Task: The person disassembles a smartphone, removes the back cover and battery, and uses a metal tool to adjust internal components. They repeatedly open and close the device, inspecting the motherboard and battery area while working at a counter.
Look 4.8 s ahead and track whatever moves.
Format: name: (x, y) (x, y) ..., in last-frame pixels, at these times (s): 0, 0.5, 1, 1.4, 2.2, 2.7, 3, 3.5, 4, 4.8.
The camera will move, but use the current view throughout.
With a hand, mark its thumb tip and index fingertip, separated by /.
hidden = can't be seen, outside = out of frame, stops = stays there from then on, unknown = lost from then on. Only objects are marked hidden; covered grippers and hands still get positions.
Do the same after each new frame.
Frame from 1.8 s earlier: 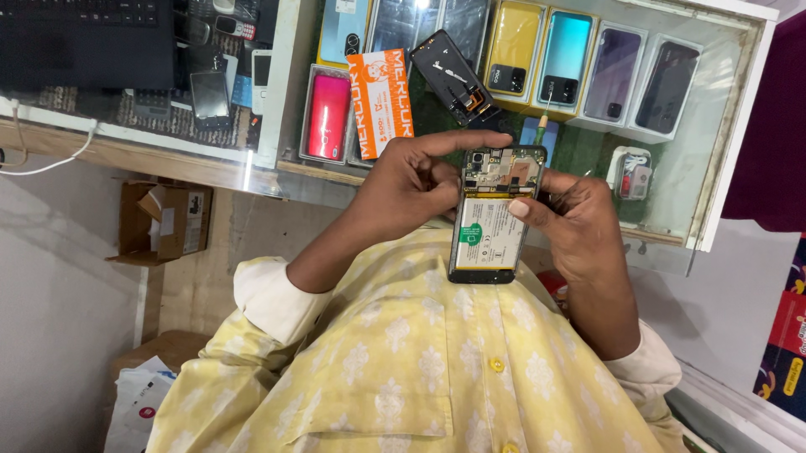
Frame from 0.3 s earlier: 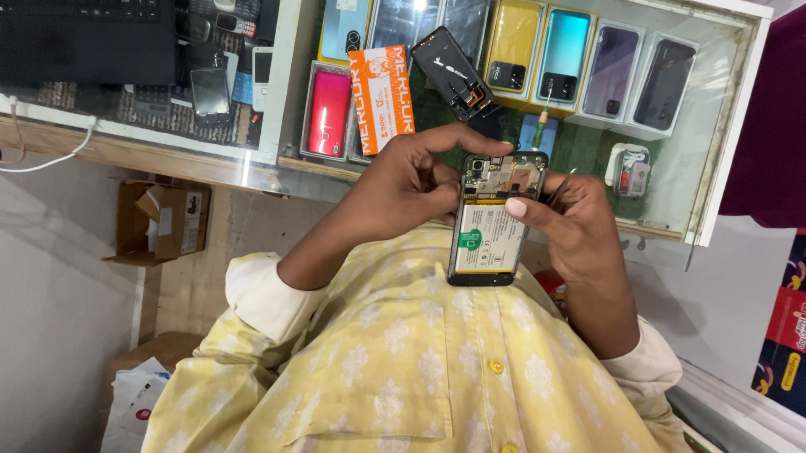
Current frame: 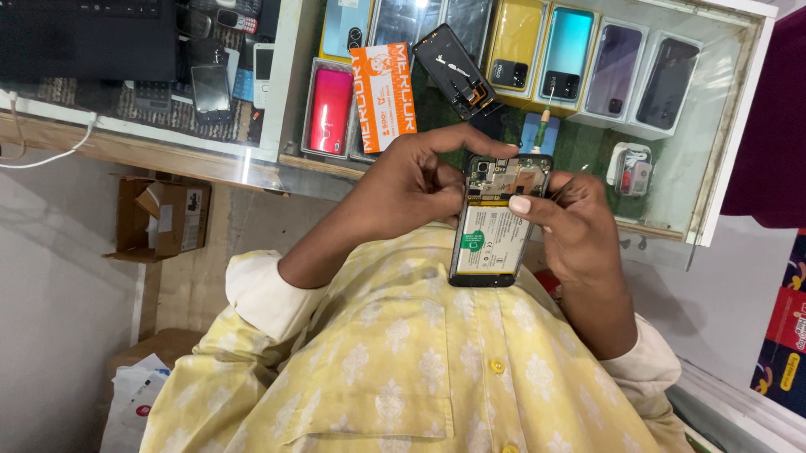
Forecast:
black vivo smartphone with exposed battery: (497, 220) (496, 224) (497, 225) (495, 225) (496, 225) (495, 220) (495, 216) (522, 219) (523, 220) (520, 235)
thin metal tweezers: hidden (573, 187) (576, 186) (576, 186) (573, 185) (569, 175) hidden hidden hidden (609, 217)
left hand: (458, 200)/(506, 153) (457, 201)/(504, 158) (459, 201)/(505, 155) (458, 201)/(504, 157) (459, 200)/(504, 156) (465, 193)/(501, 149) (469, 186)/(502, 139) (562, 183)/(575, 152) (568, 179)/(536, 177) (576, 198)/(537, 186)
right hand: (519, 203)/(512, 190) (517, 208)/(510, 193) (516, 208)/(511, 196) (514, 208)/(509, 197) (516, 208)/(509, 195) (516, 200)/(509, 188) (513, 202)/(504, 188) (519, 193)/(500, 193) (520, 200)/(506, 195) (561, 217)/(556, 204)

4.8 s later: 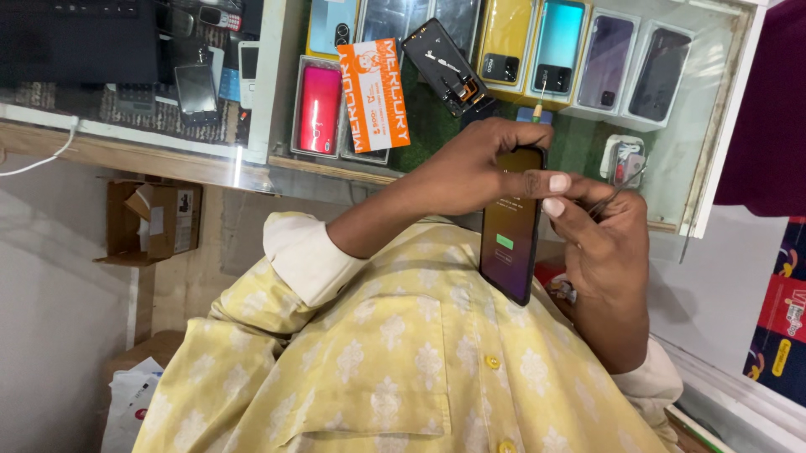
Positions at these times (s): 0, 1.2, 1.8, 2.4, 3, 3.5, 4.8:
black vivo smartphone with exposed battery: (513, 224) (513, 227) (513, 228) (512, 228) (512, 228) (512, 227) (509, 202)
thin metal tweezers: (602, 203) (613, 187) (623, 182) (618, 183) (618, 182) hidden hidden
left hand: (567, 185)/(528, 174) (571, 163)/(530, 177) (572, 166)/(531, 179) (569, 167)/(530, 178) (570, 169)/(529, 178) (564, 171)/(531, 175) (565, 155)/(514, 158)
right hand: (554, 205)/(549, 192) (559, 193)/(556, 190) (559, 194)/(557, 192) (555, 192)/(555, 192) (557, 195)/(557, 189) (562, 195)/(557, 188) (514, 243)/(524, 227)

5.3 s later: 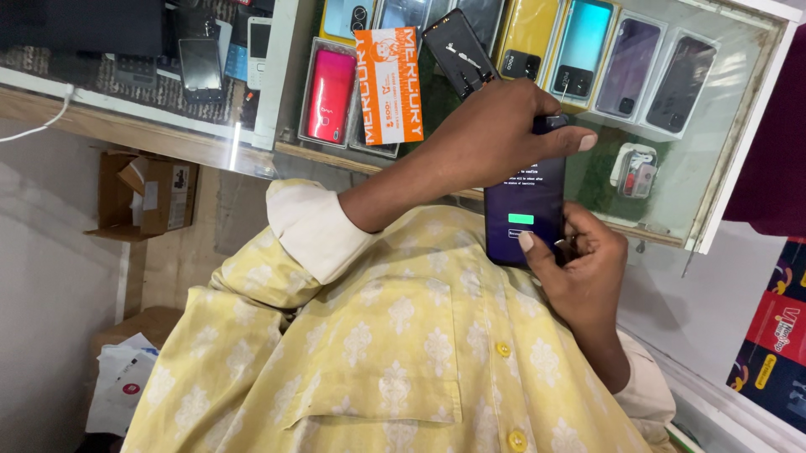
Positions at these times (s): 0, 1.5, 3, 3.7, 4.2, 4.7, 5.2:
black vivo smartphone with exposed battery: (525, 189) (527, 193) (525, 216) (526, 216) (518, 199) (510, 195) (536, 154)
thin metal tweezers: hidden (530, 300) (623, 201) (624, 204) (591, 201) (560, 198) (566, 211)
left hand: (592, 142)/(543, 141) (594, 143)/(538, 151) (592, 171)/(530, 154) (595, 169)/(534, 161) (573, 138)/(534, 151) (554, 130)/(523, 152) (540, 160)/(553, 116)
right hand: (523, 234)/(536, 222) (538, 254)/(536, 246) (568, 201)/(568, 199) (570, 201)/(569, 197) (554, 211)/(533, 188) (541, 224)/(515, 176) (508, 205)/(579, 139)

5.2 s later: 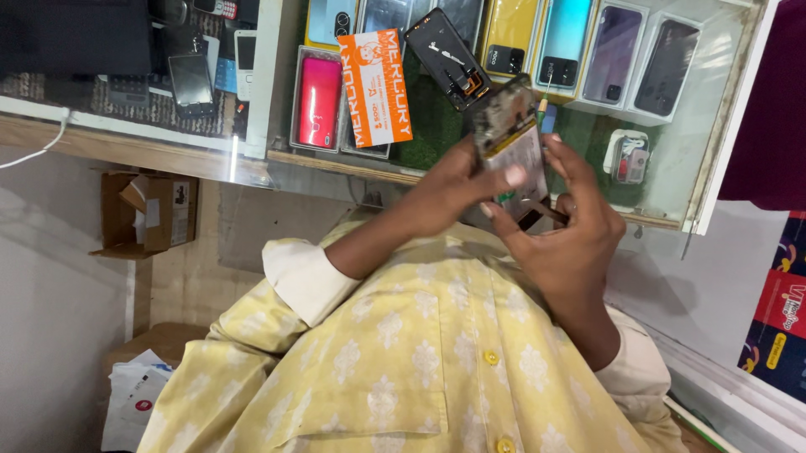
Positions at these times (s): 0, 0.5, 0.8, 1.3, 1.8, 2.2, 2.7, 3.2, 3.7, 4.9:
black vivo smartphone with exposed battery: (514, 157) (506, 166) (515, 158) (517, 154) (529, 156) (535, 155) (490, 187) (506, 227) (513, 233) (509, 233)
thin metal tweezers: (547, 211) (583, 200) (573, 178) (558, 143) (575, 151) (588, 157) (605, 165) (610, 202) (622, 219) (606, 228)
left hand: (518, 163)/(529, 118) (506, 181)/(525, 149) (503, 189)/(536, 118) (506, 189)/(542, 103) (502, 190)/(550, 108) (507, 191)/(554, 104) (488, 179)/(510, 145) (515, 224)/(529, 204) (529, 237)/(546, 214) (471, 200)/(498, 210)
right hand: (491, 209)/(553, 141) (536, 169)/(538, 166) (537, 166)/(536, 168) (535, 159)/(533, 164) (546, 159)/(538, 150) (550, 149)/(538, 140) (562, 161)/(563, 151) (564, 194)/(562, 177) (574, 204)/(569, 190) (553, 210)/(545, 197)

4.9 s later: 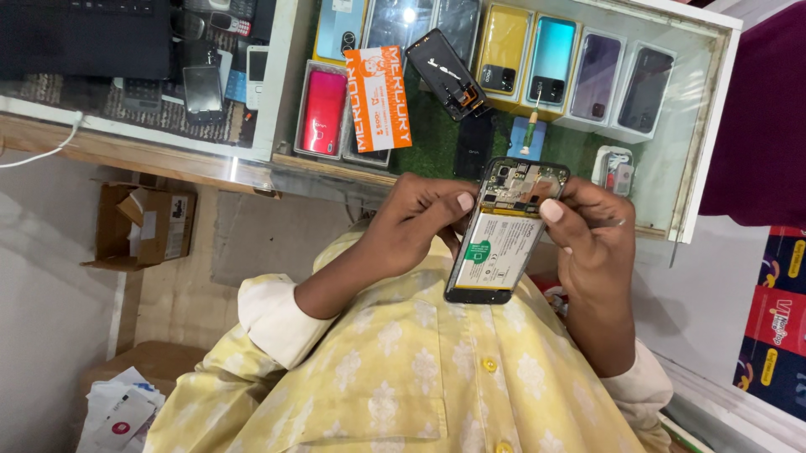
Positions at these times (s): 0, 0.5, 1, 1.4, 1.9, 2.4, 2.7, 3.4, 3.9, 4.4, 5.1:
thin metal tweezers: (607, 224) (599, 223) (598, 218) (602, 219) (606, 225) (605, 225) (601, 227) (589, 224) (611, 220) stops
left hand: (467, 194)/(494, 207) (470, 203)/(491, 221) (471, 214)/(480, 231) (471, 212)/(478, 231) (472, 215)/(469, 233) (470, 215)/(476, 231) (471, 213)/(480, 231) (475, 220)/(472, 237) (478, 214)/(459, 240) (478, 215)/(457, 239) (474, 218)/(451, 237)
right hand: (550, 207)/(542, 194) (540, 218)/(532, 203) (542, 214)/(534, 204) (540, 212)/(533, 198) (542, 212)/(533, 198) (543, 215)/(536, 201) (541, 218)/(542, 219) (530, 223)/(523, 208) (543, 222)/(548, 215) (542, 220)/(540, 207) (538, 221)/(535, 214)

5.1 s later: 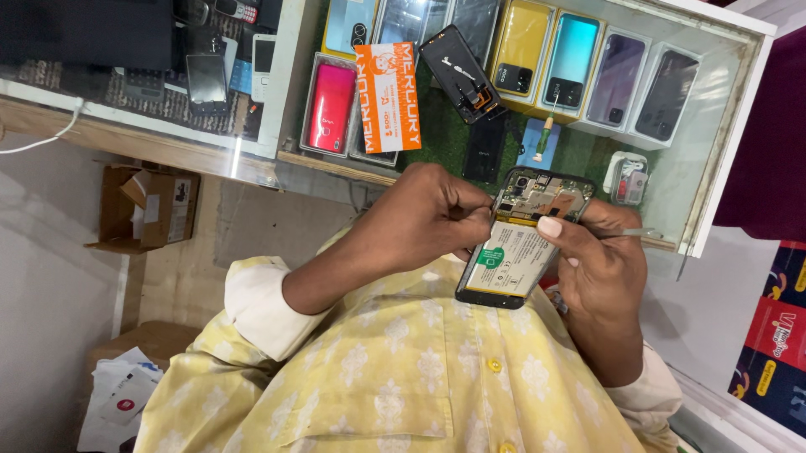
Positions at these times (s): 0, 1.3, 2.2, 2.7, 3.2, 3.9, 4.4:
black vivo smartphone with exposed battery: (523, 237) (518, 236) (622, 296) (607, 282) (589, 273) (581, 253) (566, 221)
thin metal tweezers: (625, 233) (617, 225) (702, 231) (697, 224) (676, 219) (665, 211) (649, 206)
left hand: (487, 221)/(462, 240) (486, 220)/(469, 240) (527, 318)/(548, 241) (533, 340)/(541, 222) (527, 336)/(529, 217) (528, 324)/(540, 193) (535, 289)/(544, 158)
right hand: (551, 226)/(548, 219) (550, 224)/(548, 211) (639, 281)/(640, 283) (630, 245)/(624, 271) (616, 238)/(604, 261) (600, 224)/(577, 217) (590, 207)/(571, 176)

